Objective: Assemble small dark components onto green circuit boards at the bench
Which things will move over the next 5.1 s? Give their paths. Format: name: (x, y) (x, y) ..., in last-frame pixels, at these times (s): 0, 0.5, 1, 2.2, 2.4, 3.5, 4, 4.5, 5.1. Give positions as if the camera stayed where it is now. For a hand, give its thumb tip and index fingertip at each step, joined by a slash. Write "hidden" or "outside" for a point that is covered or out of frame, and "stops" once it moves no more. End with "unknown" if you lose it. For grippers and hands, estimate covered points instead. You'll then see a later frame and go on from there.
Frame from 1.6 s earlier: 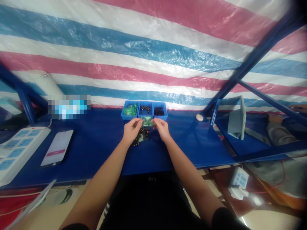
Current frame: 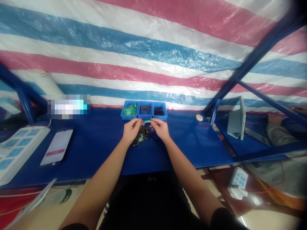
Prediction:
left hand: (142, 121)/(143, 122) (143, 123)/(142, 120) (142, 122)/(141, 118) (141, 122)/(140, 115) (144, 124)/(144, 121) (143, 123)/(145, 123) (145, 124)/(143, 119) (144, 123)/(143, 123) (143, 123)/(143, 122)

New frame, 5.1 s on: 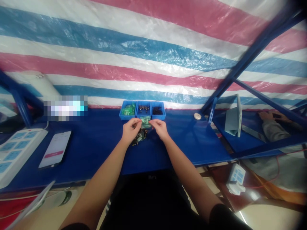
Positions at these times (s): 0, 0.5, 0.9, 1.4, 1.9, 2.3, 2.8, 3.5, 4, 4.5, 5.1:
small green circuit board: (145, 121) (145, 122) (145, 123) (144, 121) (123, 111) (130, 110) hidden hidden hidden hidden hidden
left hand: (142, 123)/(141, 122) (142, 123)/(140, 117) (143, 123)/(142, 123) (139, 121)/(141, 120) (125, 109)/(122, 104) (131, 111)/(131, 107) (139, 121)/(141, 121) (146, 127)/(148, 125) (145, 126)/(146, 124) stops
right hand: (151, 121)/(149, 122) (149, 123)/(149, 121) (149, 123)/(149, 118) (149, 123)/(149, 120) (149, 126)/(146, 124) (148, 128)/(145, 126) (148, 129)/(145, 129) (149, 124)/(146, 120) stops

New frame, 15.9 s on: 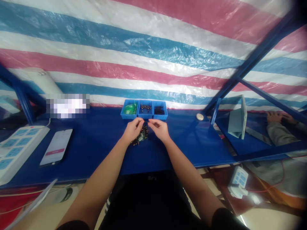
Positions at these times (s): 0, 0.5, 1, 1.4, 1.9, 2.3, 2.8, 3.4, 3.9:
small dark component: (146, 122) (146, 122) (146, 122) (146, 122) (146, 122) (147, 122) (147, 122) (153, 118) hidden
right hand: (149, 124)/(149, 120) (149, 124)/(149, 121) (149, 124)/(148, 121) (149, 125)/(149, 121) (149, 124)/(148, 121) (149, 124)/(149, 121) (149, 124)/(149, 121) (153, 118)/(154, 116) (149, 126)/(146, 124)

